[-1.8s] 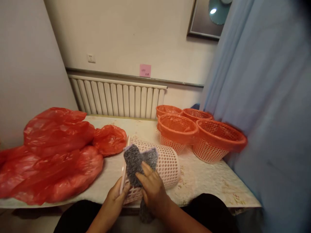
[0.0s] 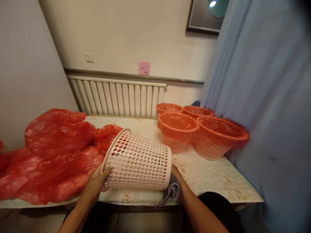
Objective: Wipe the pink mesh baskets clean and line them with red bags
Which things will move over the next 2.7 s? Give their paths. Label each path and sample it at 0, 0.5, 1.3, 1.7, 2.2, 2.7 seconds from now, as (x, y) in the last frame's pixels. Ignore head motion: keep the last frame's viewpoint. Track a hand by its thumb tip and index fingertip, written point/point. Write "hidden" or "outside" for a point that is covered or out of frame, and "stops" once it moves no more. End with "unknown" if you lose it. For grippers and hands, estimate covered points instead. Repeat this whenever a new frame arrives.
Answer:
pale pink mesh basket: (138, 162) (140, 158) (148, 157) (146, 160) (146, 162) (143, 166)
grey cleaning cloth: (172, 188) (173, 193) (175, 177) (165, 163) (163, 161) (149, 164)
left hand: (113, 166)/(113, 165) (119, 165)/(120, 164) (138, 174)/(139, 172) (144, 182)/(146, 173) (147, 193)/(149, 181) (152, 202)/(157, 191)
right hand: (164, 163)/(163, 164) (167, 168)/(166, 169) (177, 161)/(177, 153) (163, 172)/(159, 159) (164, 166)/(160, 155) (154, 181)/(147, 168)

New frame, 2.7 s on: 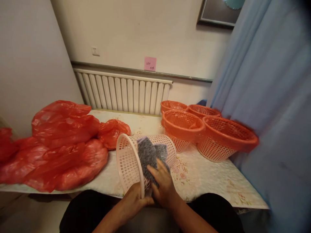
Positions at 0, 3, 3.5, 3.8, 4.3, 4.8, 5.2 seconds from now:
pale pink mesh basket: (145, 162) (141, 156) (144, 153) (146, 154) (148, 161) stops
grey cleaning cloth: (151, 161) (144, 174) (145, 171) (146, 179) (176, 169) (152, 165) (166, 165)
left hand: (153, 198)/(159, 188) (144, 168)/(144, 162) (144, 182)/(145, 172) (144, 184)/(145, 180) (146, 182)/(152, 175) unknown
right hand: (156, 178)/(149, 165) (152, 196)/(148, 174) (145, 183)/(139, 171) (147, 182)/(141, 175) (182, 153)/(180, 147) (148, 183)/(144, 169) (170, 159)/(169, 148)

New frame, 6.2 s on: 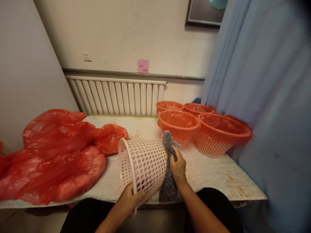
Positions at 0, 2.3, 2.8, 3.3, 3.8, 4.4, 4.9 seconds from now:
pale pink mesh basket: (143, 168) (141, 174) (139, 168) (141, 162) (138, 162) (136, 163) (134, 162)
grey cleaning cloth: (169, 166) (179, 193) (176, 190) (168, 179) (147, 168) (160, 165) (145, 167)
left hand: (147, 190)/(150, 178) (114, 188)/(119, 186) (114, 180)/(118, 174) (138, 182)/(141, 175) (141, 181)/(150, 174) (149, 197)/(151, 181) (145, 174)/(149, 180)
right hand: (172, 156)/(171, 146) (172, 157)/(166, 160) (168, 161)/(167, 160) (174, 160)/(175, 155) (148, 191)/(143, 176) (163, 164)/(163, 153) (148, 188)/(145, 175)

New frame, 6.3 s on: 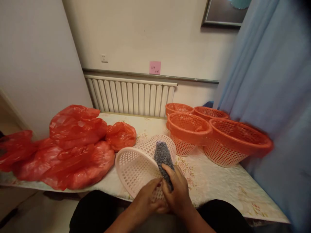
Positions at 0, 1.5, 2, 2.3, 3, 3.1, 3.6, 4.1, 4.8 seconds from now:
pale pink mesh basket: (146, 166) (155, 170) (154, 167) (154, 169) (144, 171) (144, 170) (146, 171) (144, 172) (145, 169)
grey cleaning cloth: (164, 162) (154, 159) (175, 167) (172, 183) (156, 166) (158, 166) (170, 170) (165, 183) (158, 166)
left hand: (164, 199)/(165, 181) (139, 169)/(143, 168) (136, 173)/(141, 167) (129, 177)/(134, 169) (134, 172)/(145, 162) (134, 173)/(145, 163) (130, 178)/(140, 167) (119, 185)/(126, 171) (128, 175)/(137, 161)
right hand: (167, 180)/(163, 165) (152, 162)/(149, 158) (184, 165)/(187, 158) (185, 175)/(189, 171) (159, 164)/(156, 157) (163, 164)/(161, 157) (178, 168)/(180, 161) (178, 173)/(182, 169) (164, 163)/(161, 155)

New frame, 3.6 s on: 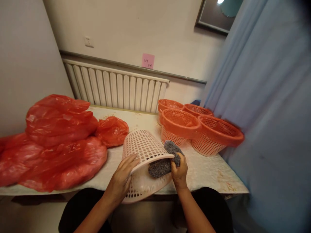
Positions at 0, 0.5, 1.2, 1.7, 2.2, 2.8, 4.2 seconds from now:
grey cleaning cloth: (166, 162) (161, 174) (157, 158) (160, 176) (165, 150) (166, 167) (157, 178)
left hand: (130, 172)/(140, 160) (118, 180)/(125, 165) (127, 169)/(136, 155) (123, 173)/(131, 159) (125, 174)/(129, 159) (124, 178)/(132, 162) (120, 180)/(129, 162)
right hand: (174, 159)/(175, 153) (172, 164)/(175, 160) (163, 155)/(160, 148) (172, 169)/(174, 166) (167, 155)/(165, 148) (174, 161)/(176, 157) (169, 171)/(171, 170)

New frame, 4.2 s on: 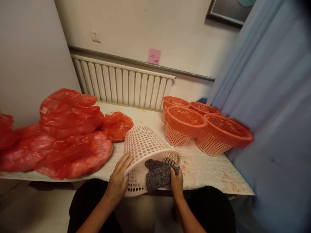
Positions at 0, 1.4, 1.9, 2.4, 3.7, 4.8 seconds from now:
pale pink mesh basket: (149, 159) (153, 159) (156, 158) (156, 159) (154, 150) (154, 149)
grey cleaning cloth: (160, 174) (152, 171) (161, 162) (145, 177) (145, 160) (149, 164)
left hand: (125, 173)/(133, 157) (132, 185)/(130, 173) (135, 185)/(138, 182) (135, 186)/(137, 182) (129, 157)/(132, 158) (132, 162)/(130, 164)
right hand: (173, 167)/(174, 166) (156, 184)/(152, 169) (170, 152)/(172, 143) (150, 176)/(143, 171) (150, 162)/(145, 152) (153, 162)/(148, 160)

